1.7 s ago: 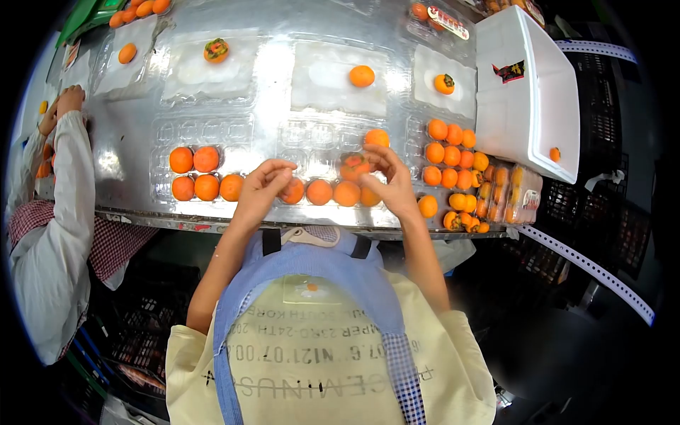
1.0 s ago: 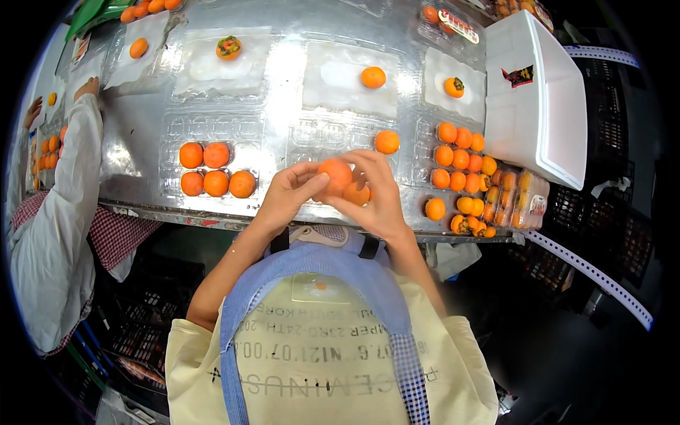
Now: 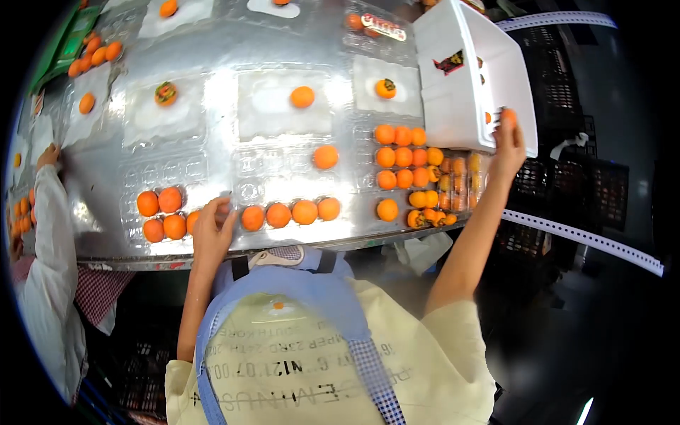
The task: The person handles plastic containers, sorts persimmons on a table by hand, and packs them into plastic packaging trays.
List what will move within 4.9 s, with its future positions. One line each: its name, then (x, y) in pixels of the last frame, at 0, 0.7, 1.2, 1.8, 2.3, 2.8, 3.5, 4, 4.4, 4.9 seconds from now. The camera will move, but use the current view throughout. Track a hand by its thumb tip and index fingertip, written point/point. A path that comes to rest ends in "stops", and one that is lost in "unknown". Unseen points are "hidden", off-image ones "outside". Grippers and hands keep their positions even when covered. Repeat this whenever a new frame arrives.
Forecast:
reddish-orange persimmon: (278, 215) (278, 215) (283, 207) (236, 204) (219, 206) (254, 211) (520, 121) hidden hidden hidden
reddish-orange persimmon: (253, 218) (253, 218) (253, 218) (253, 218) (253, 218) (253, 218) (253, 218) (250, 216) (253, 215) (266, 210)
left hand: (234, 215)/(228, 203) (246, 211)/(243, 212) (242, 219)/(234, 211) (251, 219)/(236, 182) (236, 217)/(215, 187) (264, 223)/(251, 192) (247, 215)/(246, 201) (244, 213)/(243, 201) (245, 218)/(240, 219) (243, 220)/(239, 222)
right hand: (505, 119)/(507, 115) (295, 215)/(294, 192) (288, 217)/(291, 192) (285, 209)/(291, 181) (258, 182)/(258, 180) (265, 183)/(250, 189) (537, 115)/(556, 125) (264, 223)/(258, 193) (264, 226)/(261, 198) (295, 194)/(266, 186)

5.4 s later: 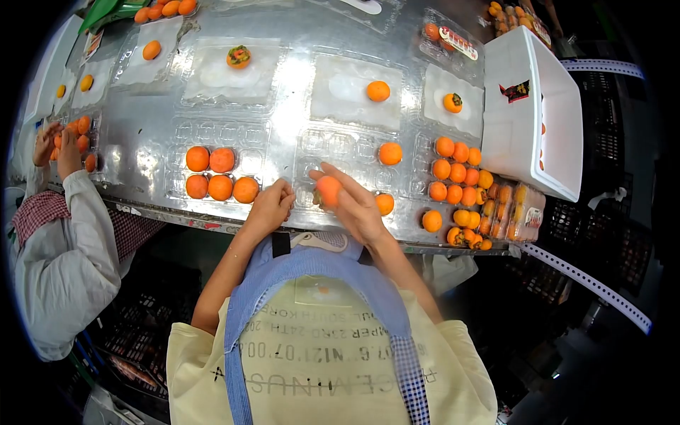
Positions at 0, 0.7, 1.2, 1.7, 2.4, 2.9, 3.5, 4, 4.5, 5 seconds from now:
reddish-orange persimmon: (328, 191) (320, 189) (323, 191) (328, 194) (329, 195) (576, 150) hidden hidden hidden hidden
left hand: (293, 197)/(288, 198) (293, 197)/(289, 197) (294, 197)/(290, 198) (293, 197)/(290, 197) (294, 196)/(289, 198) (294, 196)/(289, 197) (295, 190)/(290, 170) (303, 193)/(305, 182) (345, 201)/(358, 181) (346, 217)/(352, 181)
right hand: (339, 191)/(322, 168) (311, 209)/(320, 167) (314, 210)/(323, 175) (314, 207)/(324, 178) (314, 205)/(325, 181) (585, 166)/(563, 145) (357, 216)/(363, 190) (364, 212)/(375, 187) (362, 213)/(371, 174) (378, 189)/(363, 172)

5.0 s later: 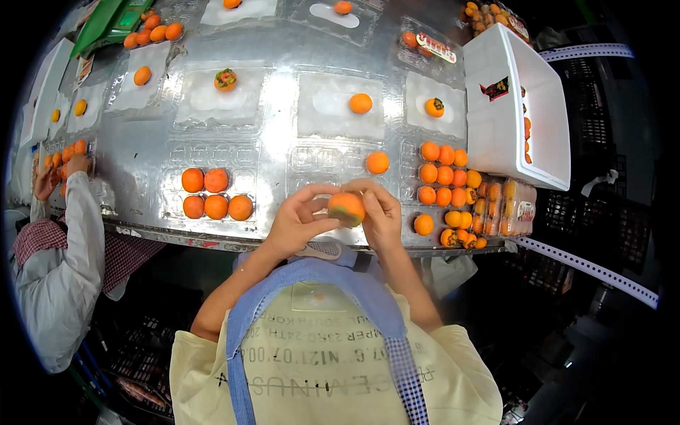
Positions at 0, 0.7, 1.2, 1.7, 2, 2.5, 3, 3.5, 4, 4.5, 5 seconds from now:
orange persimmon with green calyx: (346, 208) (341, 203) (347, 195) (361, 228) (376, 218) (390, 232) (399, 231) (493, 181) (461, 199) (429, 224) (467, 212)
left hand: (336, 226)/(338, 192) (323, 216)/(330, 188) (316, 207)/(317, 182) (323, 223)/(324, 211) (354, 235)/(353, 225) (408, 235)/(402, 222) (418, 232)/(410, 221) (423, 224)/(417, 217) (442, 229)/(436, 214) (451, 237)/(446, 214) (435, 225)/(430, 216)
right hand: (364, 197)/(349, 182) (326, 213)/(334, 184) (333, 212)/(343, 178) (380, 210)/(362, 223) (401, 217)/(383, 204) (404, 252)/(416, 217) (422, 249)/(427, 223) (504, 196)/(521, 179) (474, 213)/(496, 193) (459, 244)/(474, 215) (481, 223)/(491, 207)

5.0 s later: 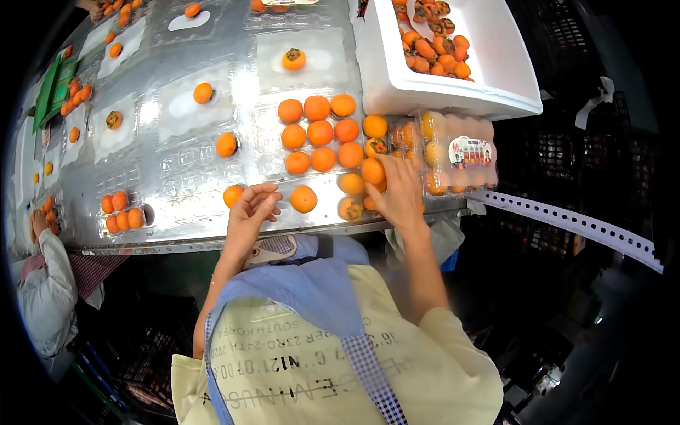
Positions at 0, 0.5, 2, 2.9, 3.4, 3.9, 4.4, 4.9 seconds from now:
orange persimmon: (234, 197) (234, 197) (234, 197) hidden hidden (232, 197) (230, 203) (250, 205)
left hand: (273, 200)/(275, 189) (268, 199)/(270, 191) (269, 186)/(268, 181) (249, 200)/(247, 188) (238, 199)/(242, 193) (244, 208)/(225, 185) (241, 209)/(224, 197) (240, 195)/(250, 194)
right hand: (373, 182)/(380, 157) (384, 169)/(383, 151) (372, 163)/(378, 148) (372, 153)/(375, 137) (373, 144)/(372, 134) (364, 144)/(364, 135) (332, 162)/(330, 156) (258, 224)/(256, 181)

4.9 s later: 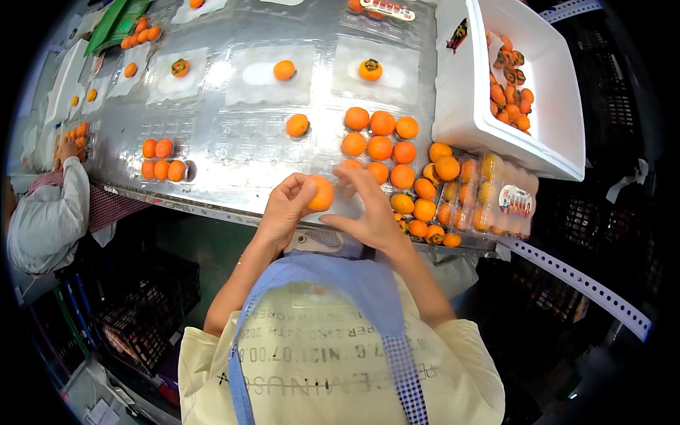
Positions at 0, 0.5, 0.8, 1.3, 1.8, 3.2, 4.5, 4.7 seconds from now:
orange persimmon: (318, 193) (335, 192) (342, 190) (401, 192) (434, 217) (427, 220) stops
orange persimmon: (296, 125) (296, 125) (296, 125) (296, 125) (296, 125) (292, 144) (266, 164) (264, 159)
left hand: (312, 181)/(318, 183) (322, 190)/(328, 178) (319, 186)/(322, 176) (298, 185)/(299, 177) (302, 186)/(304, 181) (269, 198)/(273, 193) (246, 157)/(267, 168) (252, 165)/(260, 155)
right hand: (327, 214)/(337, 172) (334, 213)/(342, 175) (342, 203)/(339, 177) (392, 205)/(405, 179) (431, 226)/(439, 202) (289, 154)/(296, 133) (256, 178)/(266, 148) (258, 176)/(270, 143)

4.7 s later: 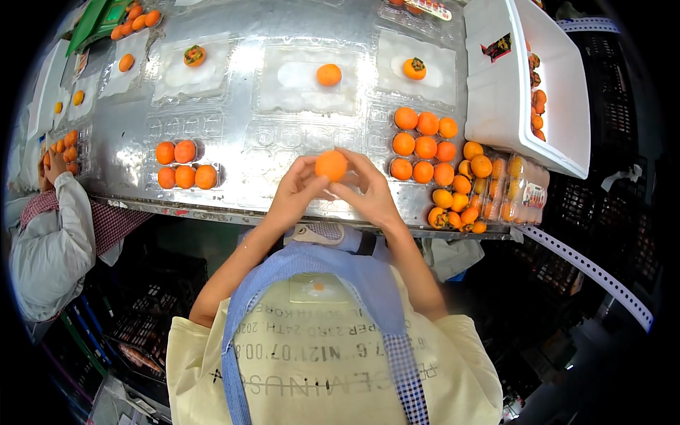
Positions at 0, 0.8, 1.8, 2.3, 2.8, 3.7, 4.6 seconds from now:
orange persimmon: (330, 166) (340, 169) (382, 170) (378, 167) stops
left hand: (325, 175)/(327, 162) (325, 186)/(322, 153) (321, 188)/(323, 173) stops
right hand: (333, 186)/(339, 150) (339, 189)/(342, 152) (385, 181)/(389, 159) (382, 182)/(385, 160) (381, 182)/(388, 164) (380, 182)/(393, 170) (384, 179)/(380, 158)

